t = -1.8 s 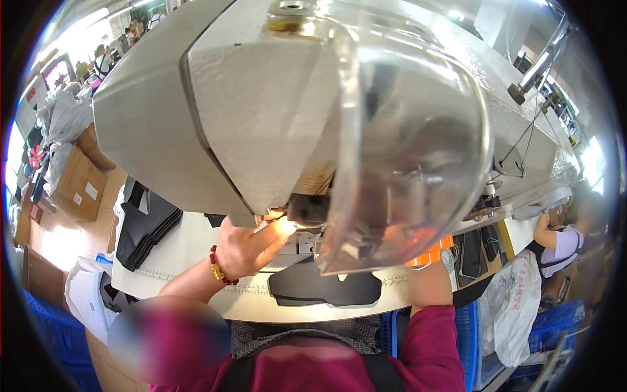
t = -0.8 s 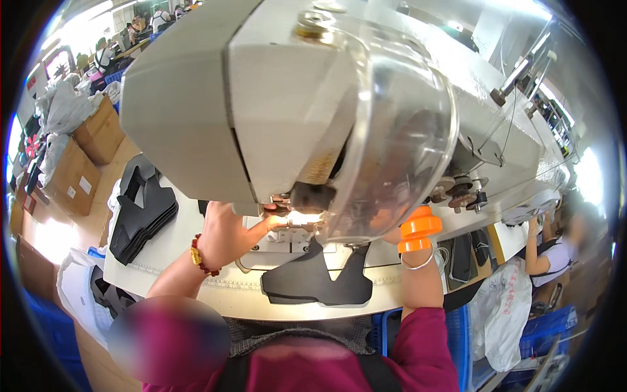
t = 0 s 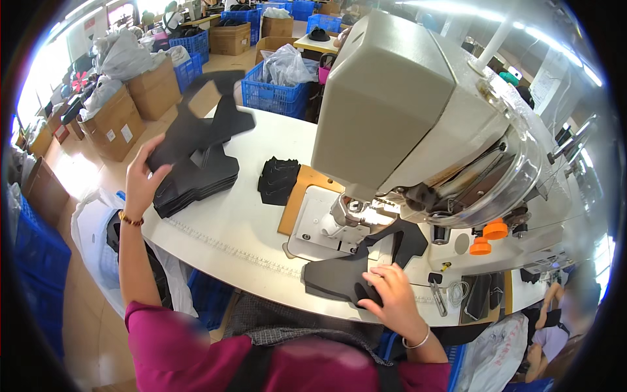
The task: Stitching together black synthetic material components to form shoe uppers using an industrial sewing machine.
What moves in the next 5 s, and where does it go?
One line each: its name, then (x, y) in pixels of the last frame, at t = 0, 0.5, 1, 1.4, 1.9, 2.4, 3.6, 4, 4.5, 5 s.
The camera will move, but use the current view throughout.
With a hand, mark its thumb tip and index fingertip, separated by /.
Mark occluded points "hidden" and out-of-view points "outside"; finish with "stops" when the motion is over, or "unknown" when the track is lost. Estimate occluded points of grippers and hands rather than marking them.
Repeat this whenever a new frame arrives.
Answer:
black shoe upper panel: (199, 125) (208, 171) stops
black shoe upper panel: (355, 274) (355, 274) (374, 275) (370, 236) (372, 237) (372, 237) (371, 237) (370, 237) stops
small black fabric patch: (278, 180) (278, 180) (276, 182) (299, 195) (351, 225) (354, 226) (352, 228) (355, 226) (357, 226) hidden
left hand: (170, 168)/(164, 137) (238, 203)/(241, 188) (266, 200)/(266, 200) (294, 198)/(298, 194) (325, 240)/(333, 228) (334, 247)/(338, 232) (333, 248)/(352, 219) (334, 246)/(350, 225) (332, 245)/(340, 227) (325, 240)/(341, 225)
right hand: (363, 301)/(370, 275) (352, 304)/(360, 278) (374, 312)/(379, 279) (377, 271)/(387, 243) (377, 269)/(389, 244) (379, 268)/(382, 236) (384, 263)/(382, 234) (380, 268)/(381, 239) (379, 261)/(385, 243) (379, 251)/(380, 243)

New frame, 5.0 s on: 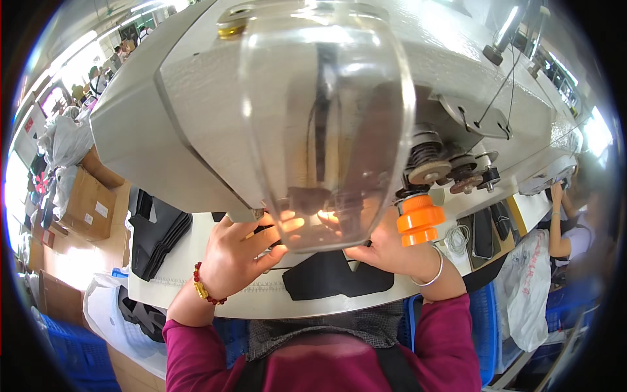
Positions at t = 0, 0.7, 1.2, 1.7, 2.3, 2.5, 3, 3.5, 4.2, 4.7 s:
black shoe upper panel: (318, 231) (327, 233) (321, 233) (320, 228) (322, 232) (325, 229) (323, 234) hidden hidden (183, 149)
left hand: (279, 251)/(286, 231) (289, 246)/(289, 222) (287, 242)/(289, 222) (285, 239)/(292, 230) (283, 236)/(297, 233) (285, 236)/(296, 229) (286, 234)/(294, 223) (287, 224)/(286, 214) (287, 221)/(281, 204) (199, 165)/(188, 130)
right hand: (339, 242)/(338, 233) (340, 241)/(340, 227) (346, 238)/(338, 225) (346, 238)/(332, 224) (352, 237)/(347, 214) (351, 235)/(348, 208) (354, 222)/(344, 201) (354, 214)/(343, 198) (358, 222)/(362, 186) (370, 228)/(380, 199)

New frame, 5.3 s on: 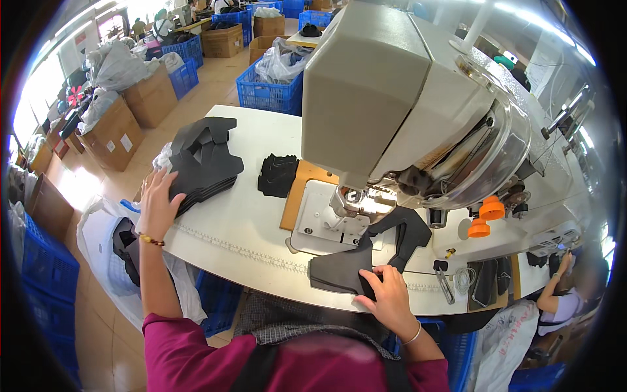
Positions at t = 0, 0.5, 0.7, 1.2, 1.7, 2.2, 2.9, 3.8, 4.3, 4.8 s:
black shoe upper panel: (357, 269) (385, 260) (382, 238) (366, 234) (368, 239) (372, 233) (373, 231) (373, 233) stops
small black fabric patch: (277, 175) (281, 170) (281, 171) (305, 188) (354, 222) (349, 227) (352, 226) stops
left hand: (185, 198)/(179, 176) (278, 193)/(278, 184) (276, 188)/(276, 183) (310, 211)/(318, 205) (329, 244)/(339, 223) (330, 253)/(337, 229) stops
right hand: (358, 300)/(365, 272) (390, 300)/(399, 257) (391, 283)/(396, 241) (381, 268)/(376, 233) (378, 265)/(381, 232) (379, 264)/(390, 241) (379, 265)/(389, 240) (376, 262)/(383, 229) stops

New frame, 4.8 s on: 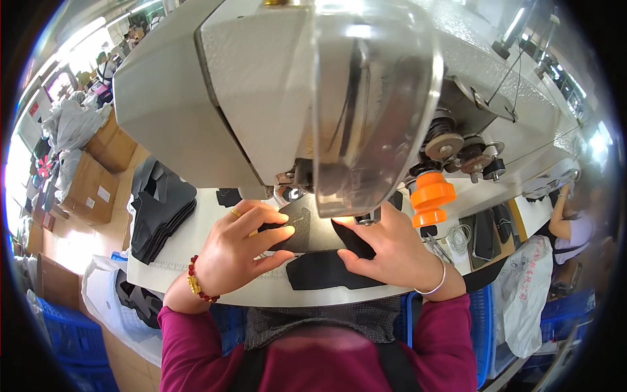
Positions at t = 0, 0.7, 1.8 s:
left hand: (287, 256)/(288, 233) (283, 246)/(283, 226) (295, 241)/(287, 211)
right hand: (345, 257)/(338, 222) (342, 248)/(337, 220) (347, 246)/(354, 212)

